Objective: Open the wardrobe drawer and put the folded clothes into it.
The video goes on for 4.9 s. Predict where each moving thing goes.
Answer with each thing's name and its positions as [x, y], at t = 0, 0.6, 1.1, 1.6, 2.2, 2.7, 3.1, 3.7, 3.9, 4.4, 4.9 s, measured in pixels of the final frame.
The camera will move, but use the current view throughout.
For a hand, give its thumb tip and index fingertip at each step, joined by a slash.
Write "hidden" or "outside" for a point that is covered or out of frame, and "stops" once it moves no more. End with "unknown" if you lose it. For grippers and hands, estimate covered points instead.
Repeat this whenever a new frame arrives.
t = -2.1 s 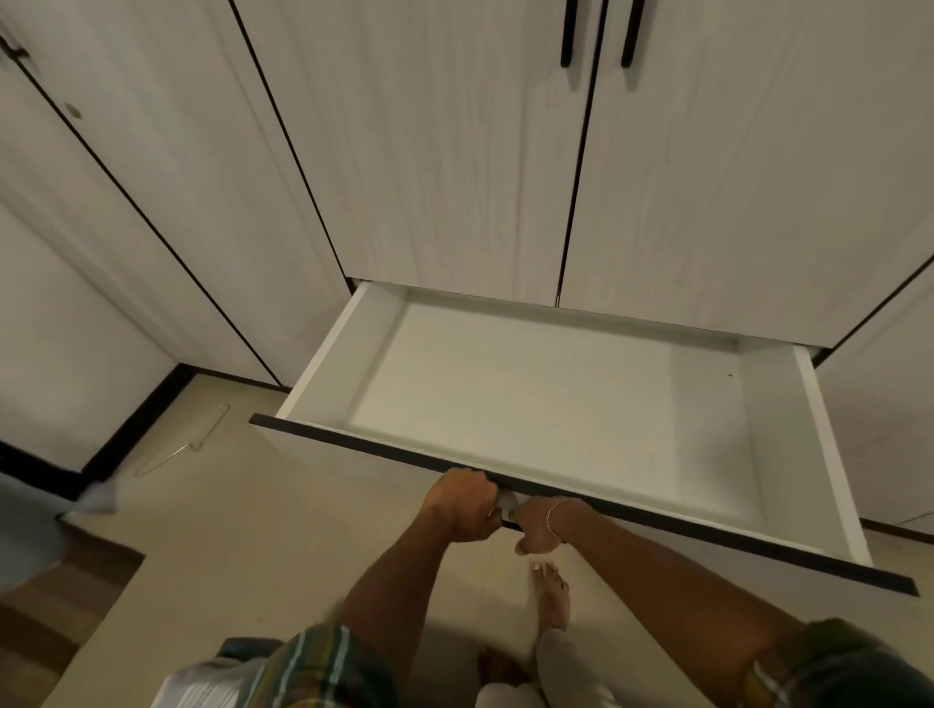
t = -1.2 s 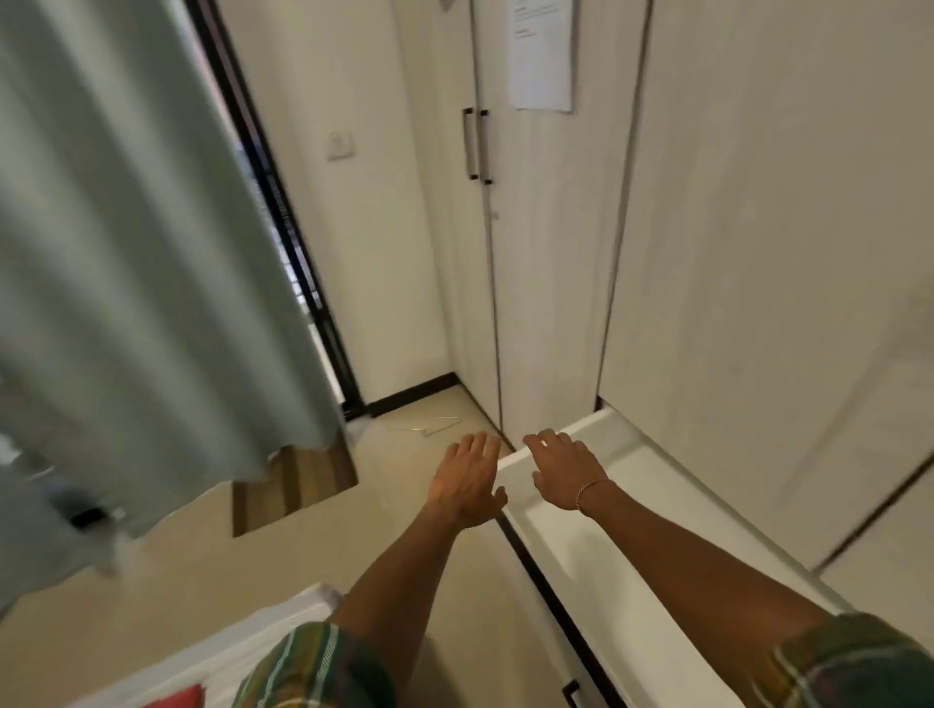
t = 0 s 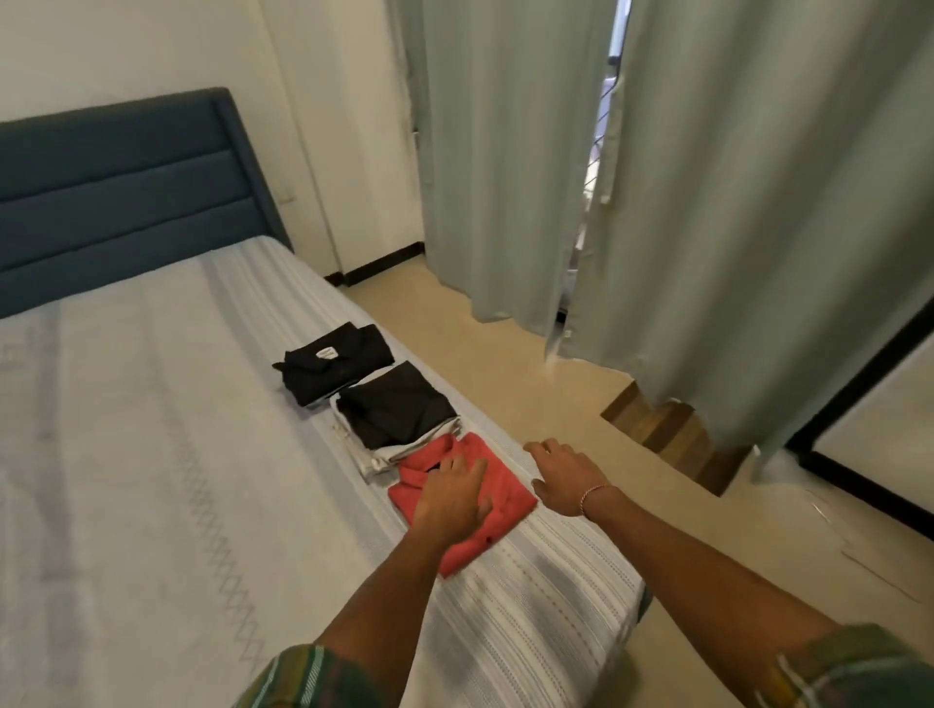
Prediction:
folded red shirt: [464, 501] [464, 501] [460, 495] [479, 453] [655, 439] outside outside outside outside outside outside
left hand: [489, 494]/[480, 456] [431, 509]/[406, 520] [412, 499]/[418, 514] [422, 434]/[426, 449] [588, 375]/[585, 399] outside outside outside outside outside outside
right hand: [535, 479]/[529, 444] [498, 474]/[501, 461] [477, 459]/[483, 463] [512, 421]/[515, 427] [732, 426]/[729, 434] outside outside outside outside outside outside

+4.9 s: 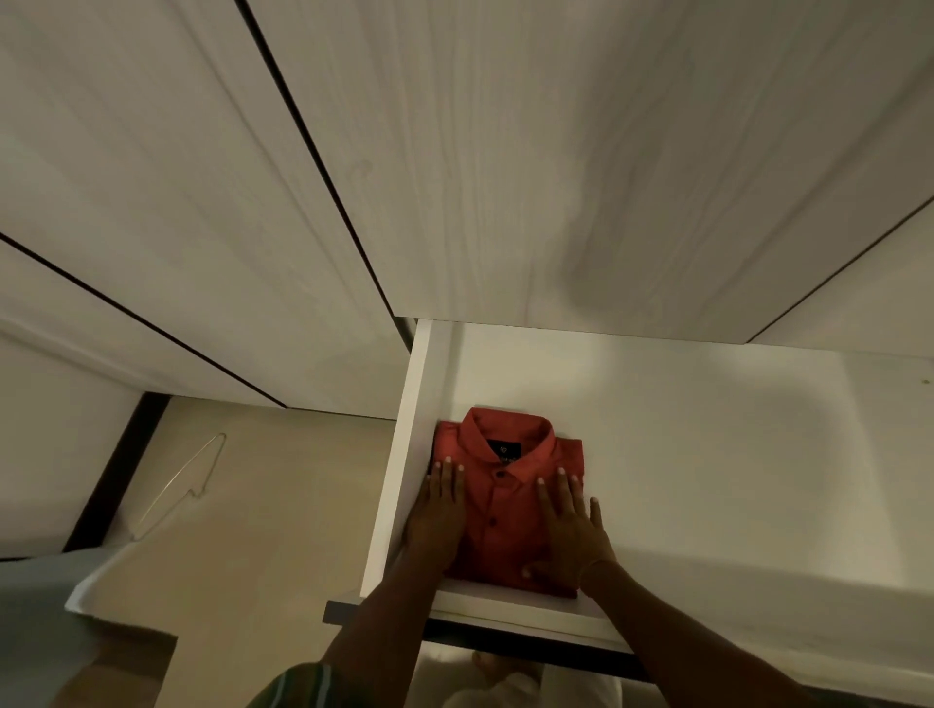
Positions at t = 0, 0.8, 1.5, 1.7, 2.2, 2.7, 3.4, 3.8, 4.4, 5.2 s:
folded red shirt: [504, 507] [524, 521] stops
stack of folded black and beige trousers: outside outside outside outside outside outside outside outside hidden [610, 644]
left hand: [454, 517]/[451, 459] [406, 563]/[326, 491] outside unknown
right hand: [518, 569]/[549, 474] [419, 490]/[377, 424] outside unknown

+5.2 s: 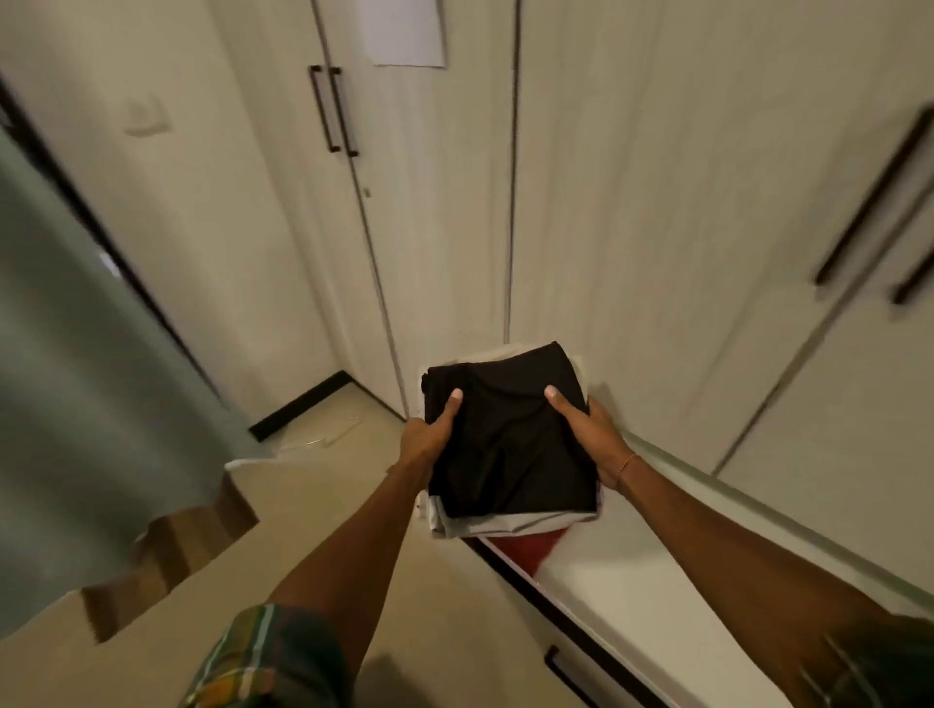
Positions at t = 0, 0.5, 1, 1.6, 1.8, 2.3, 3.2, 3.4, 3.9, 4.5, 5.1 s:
stack of folded black and beige trousers: [508, 438] [669, 512] [643, 561] [632, 578] [630, 578] [633, 575] [601, 583] stops
left hand: [459, 389]/[441, 423] [624, 428]/[586, 459] [620, 491]/[601, 513] [623, 552]/[613, 519] [622, 579]/[623, 525] [608, 592]/[614, 515] [334, 481]/[298, 442] [189, 524]/[158, 491] outside unknown
right hand: [545, 388]/[551, 391] [745, 492]/[749, 493] [707, 566]/[709, 570] [657, 580]/[700, 571] [635, 572]/[664, 552] [632, 569]/[662, 554] [369, 445]/[364, 415] [228, 475]/[224, 442] outside outside outside

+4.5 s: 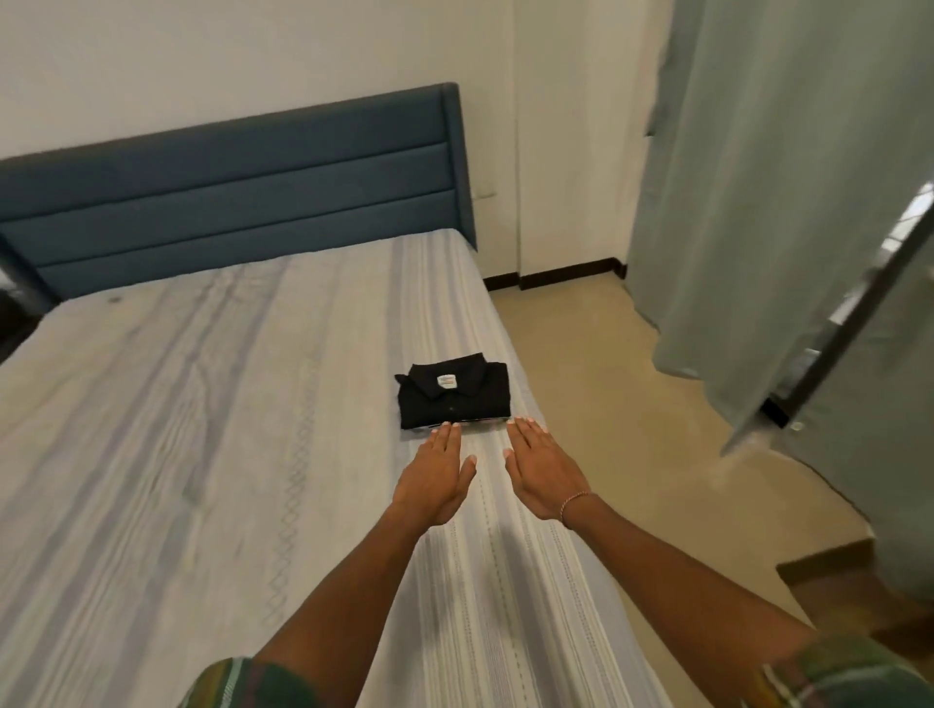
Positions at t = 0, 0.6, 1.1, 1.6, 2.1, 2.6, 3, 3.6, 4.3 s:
folded black polo shirt: [454, 393] [454, 393] [454, 397] [461, 401] [490, 442] [648, 596] outside hidden hidden
left hand: [473, 454]/[453, 422] [426, 400]/[409, 397] [423, 381]/[411, 407] [422, 381]/[420, 405] [442, 395]/[439, 425] [590, 476]/[583, 513] outside unknown
right hand: [509, 446]/[515, 415] [487, 393]/[501, 383] [476, 382]/[491, 394] [484, 386]/[491, 393] [530, 433]/[535, 434] [788, 617]/[734, 610] unknown

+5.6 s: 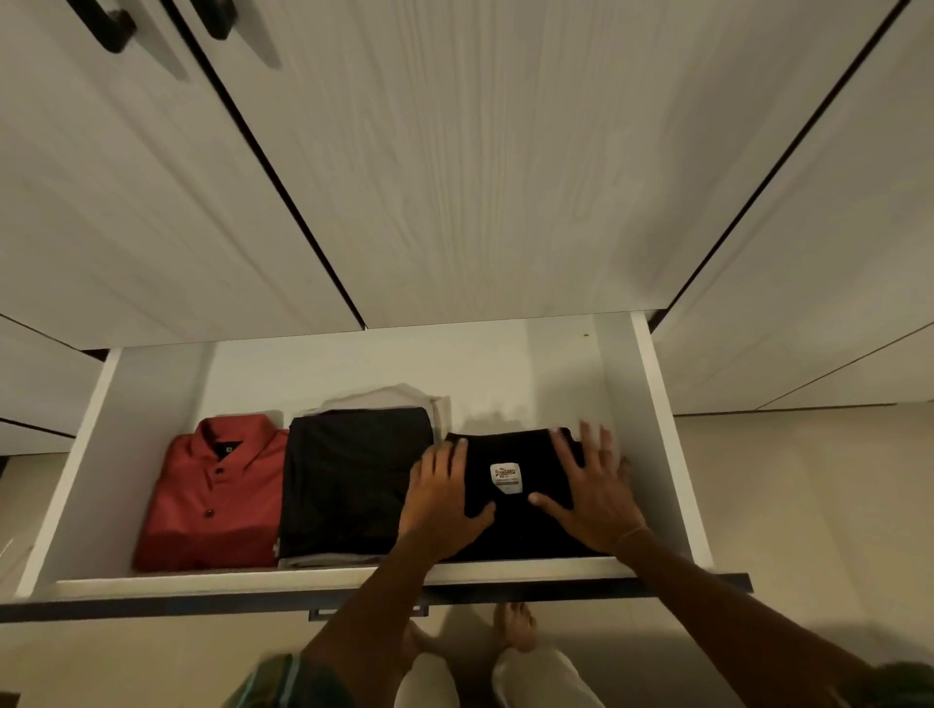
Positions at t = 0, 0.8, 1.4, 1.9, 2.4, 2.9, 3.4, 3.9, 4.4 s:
white wardrobe drawer: [372, 474] [372, 474] [348, 500] [349, 506] [348, 481] [352, 405] [370, 358] [378, 348] [377, 348]
folded black polo shirt: [514, 496] [509, 499] [488, 547] [488, 547] [488, 547] [488, 547] [488, 547] hidden hidden
left hand: [492, 500]/[459, 443] [490, 526]/[472, 453] [366, 555]/[354, 582] [264, 580]/[274, 584] [211, 532]/[267, 512] [242, 404]/[295, 403] [261, 324]/[312, 347] [254, 294]/[312, 334] [245, 302]/[311, 329]
right hand: [530, 495]/[559, 427] [500, 523]/[525, 445] [494, 555]/[492, 577] [444, 588]/[481, 567] [445, 534]/[476, 515] [434, 424]/[461, 423] [410, 350]/[421, 356] [421, 338]/[418, 337] [418, 335]/[417, 329]

